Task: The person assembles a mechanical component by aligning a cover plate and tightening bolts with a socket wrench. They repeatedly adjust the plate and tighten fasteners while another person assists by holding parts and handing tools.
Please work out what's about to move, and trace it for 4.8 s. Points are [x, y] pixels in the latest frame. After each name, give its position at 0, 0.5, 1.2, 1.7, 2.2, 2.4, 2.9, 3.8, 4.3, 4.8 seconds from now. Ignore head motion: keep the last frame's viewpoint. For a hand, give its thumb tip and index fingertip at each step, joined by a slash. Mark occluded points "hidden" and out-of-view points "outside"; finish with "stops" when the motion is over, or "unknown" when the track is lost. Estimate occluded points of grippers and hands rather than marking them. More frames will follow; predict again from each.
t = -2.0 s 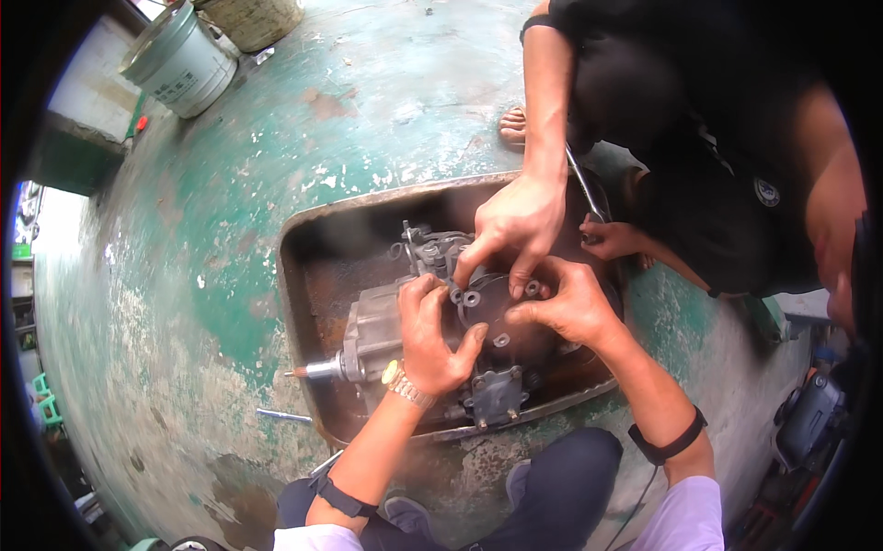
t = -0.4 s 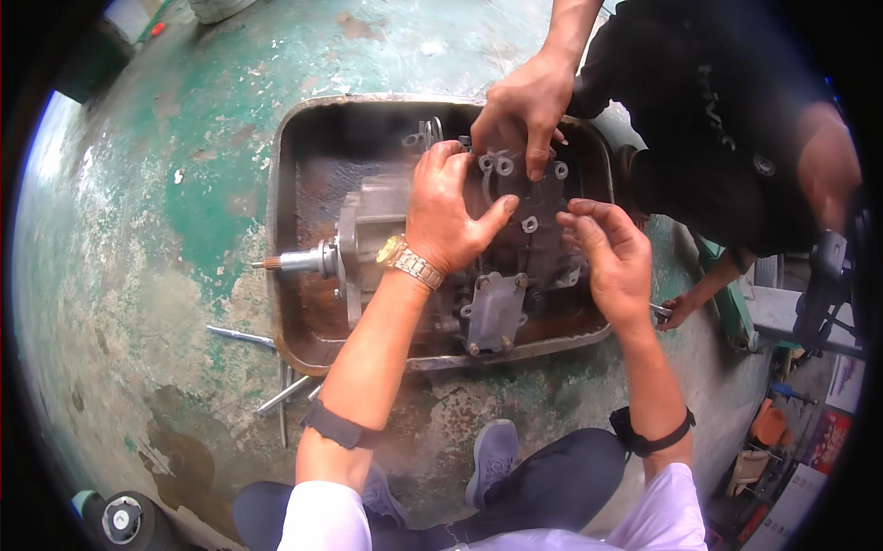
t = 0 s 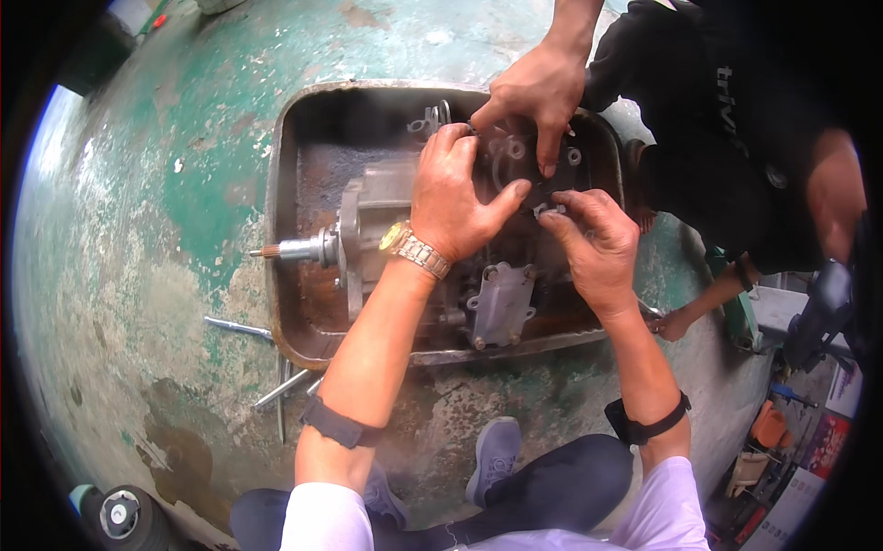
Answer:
round dark cover plate: [542, 176] [543, 170] [531, 154] [531, 154] [531, 154] hidden hidden hidden hidden hidden
grey metal gearbox: [444, 241] [444, 244] [440, 258] [441, 257] [445, 254] [444, 251] [445, 254] [447, 256] [452, 269] [467, 253]
left hand: [521, 188]/[482, 145] [522, 174]/[477, 138] [393, 211]/[368, 172] [392, 244]/[344, 181] [386, 248]/[343, 179] [382, 253]/[337, 185] [377, 273]/[336, 205] [373, 276]/[339, 221] [425, 284]/[419, 246] [443, 268]/[424, 228]
right hand: [549, 217]/[558, 201] [545, 218]/[554, 196] [553, 259]/[562, 233] [490, 347]/[487, 325] [471, 368]/[470, 347] [471, 374]/[471, 353] [471, 383]/[467, 363] [464, 389]/[461, 369] [573, 316]/[575, 298] [634, 325]/[643, 320]

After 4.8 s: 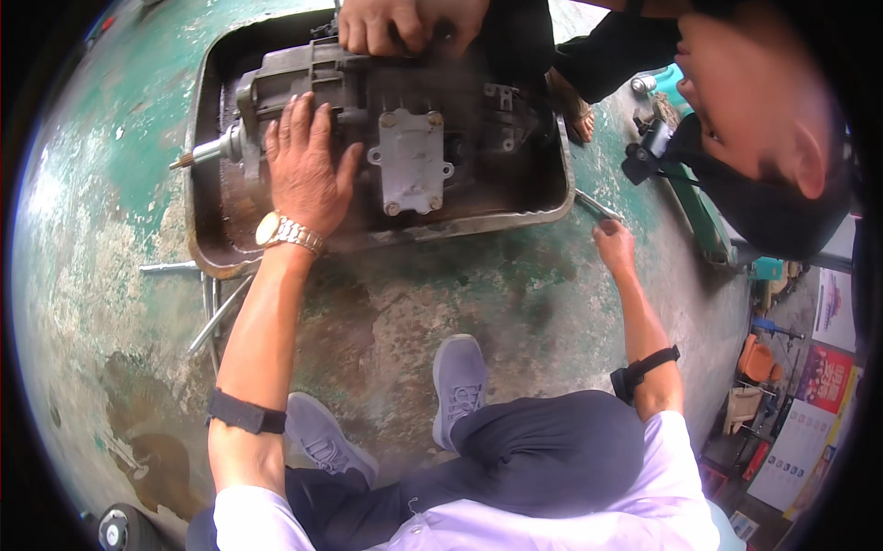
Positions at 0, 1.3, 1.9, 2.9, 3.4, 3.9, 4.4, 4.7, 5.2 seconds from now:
chrome ratchet wrench: [602, 209] [587, 230] [578, 242] [579, 244] [578, 242] [579, 242] [579, 242] [582, 242] [608, 280]
short steel socket: hidden [556, 240] [562, 262] stops
right hand: [592, 228]/[601, 223] [589, 231]/[590, 227] [588, 248]/[589, 242] [584, 255]/[590, 243] [585, 256]/[588, 243] [587, 255]/[589, 244] [586, 254]/[589, 243] [591, 256]/[596, 248] [601, 278]/[600, 285]

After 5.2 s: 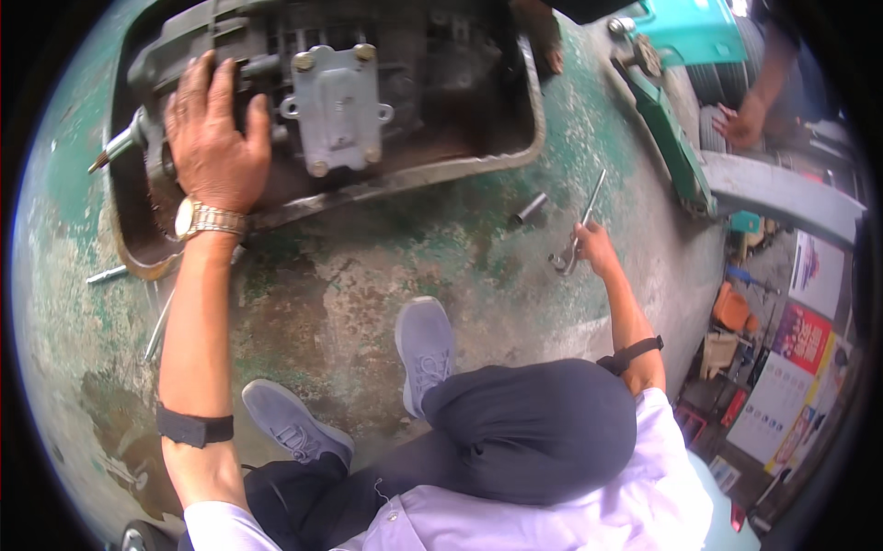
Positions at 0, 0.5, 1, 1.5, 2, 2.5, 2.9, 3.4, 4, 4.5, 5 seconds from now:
chrome ratchet wrench: [582, 227] [558, 215] [485, 108] [461, 15] outside outside outside outside outside [427, 54] outside
left hand: [256, 94]/[233, 55] [351, 125]/[322, 76] [459, 127]/[448, 58] [461, 5]/outside outside outside outside outside outside outside outside
right hand: [574, 225]/[574, 232] [558, 201]/[546, 206] [499, 101]/[478, 98] [486, 49]/[488, 23] [497, 27]/[482, 6] outside outside outside [530, 39]/[520, 16] [416, 127]/[413, 141] outside

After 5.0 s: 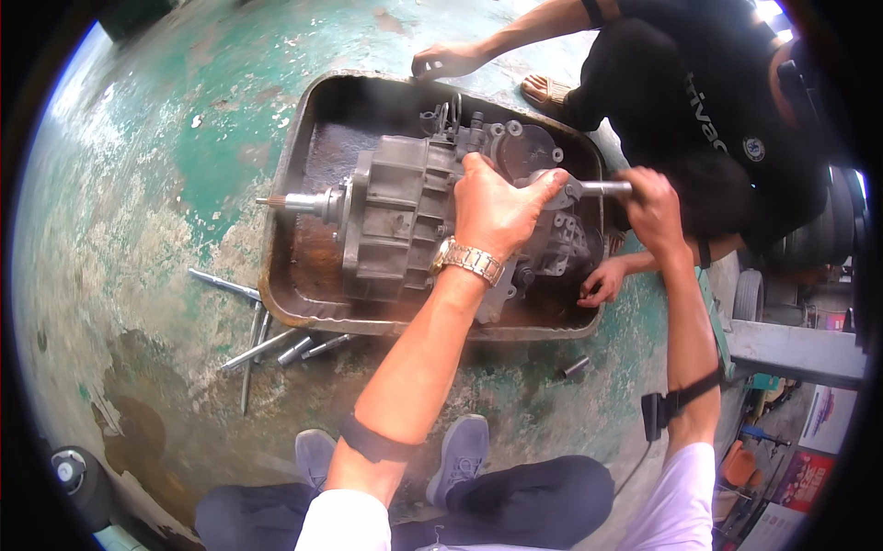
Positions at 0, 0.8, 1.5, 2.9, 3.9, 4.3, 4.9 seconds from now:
chrome ratchet wrench: [593, 189] [541, 251] [525, 255] [586, 192] [576, 199] [549, 251] [450, 237]
left hand: [564, 177]/[492, 171] [555, 181]/[508, 182] [573, 173]/[548, 158] [560, 191]/[484, 164] [544, 199]/[480, 163] [547, 200]/[487, 167] [500, 170]/[460, 151]
right hand: [623, 200]/[619, 189] [520, 317]/[517, 308] [485, 306]/[484, 301] [618, 190]/[612, 180] [605, 192]/[611, 192] [542, 287]/[543, 285] [401, 311]/[413, 286]

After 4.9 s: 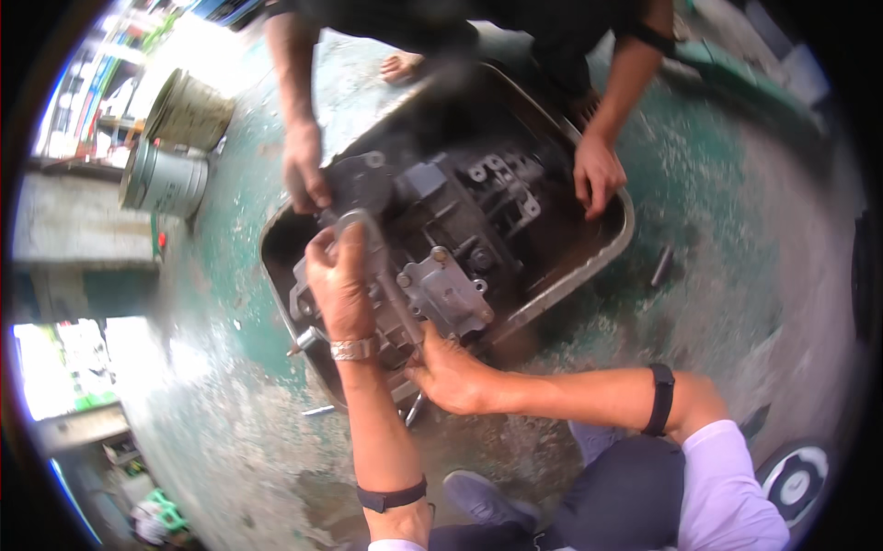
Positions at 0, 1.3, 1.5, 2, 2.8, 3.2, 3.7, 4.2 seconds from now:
chrome ratchet wrench: [392, 289] [388, 301] [399, 295] [430, 276] [475, 165] [472, 181] [408, 197] [422, 191]
left hand: [354, 222]/[340, 225] [337, 248]/[331, 234] [347, 246]/[341, 232] [381, 234]/[353, 225] [415, 209]/[373, 210] [415, 205]/[376, 211] [412, 202]/[373, 210] [395, 208]/[363, 214]
right hand: [408, 368]/[413, 337] [414, 377]/[418, 346] [425, 367]/[430, 341] [460, 340]/[459, 318] [531, 147]/[512, 113] [508, 174]/[488, 135] [366, 176]/[350, 149] [425, 210]/[430, 155]

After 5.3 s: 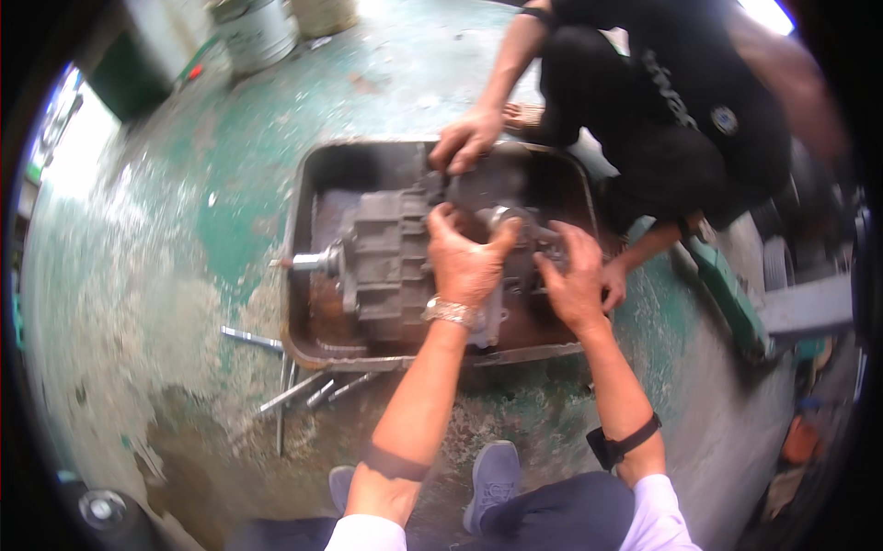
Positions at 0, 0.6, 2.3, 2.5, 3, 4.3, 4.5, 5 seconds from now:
chrome ratchet wrench: [535, 234] [561, 230] [538, 235] [534, 232] [531, 247] [509, 273] [535, 269] [556, 249]
left hand: [517, 220]/[454, 203] [535, 216]/[467, 199] [535, 242]/[455, 180] [535, 245]/[457, 181] [523, 247]/[450, 182] [511, 229]/[449, 181] [507, 229]/[451, 180] [516, 223]/[452, 181]
right hand: [541, 257]/[554, 224] [562, 248]/[576, 220] [507, 195]/[538, 206] [509, 204]/[535, 206] [495, 205]/[530, 210] [504, 324]/[503, 340] [544, 307]/[543, 307] [576, 277]/[582, 279]

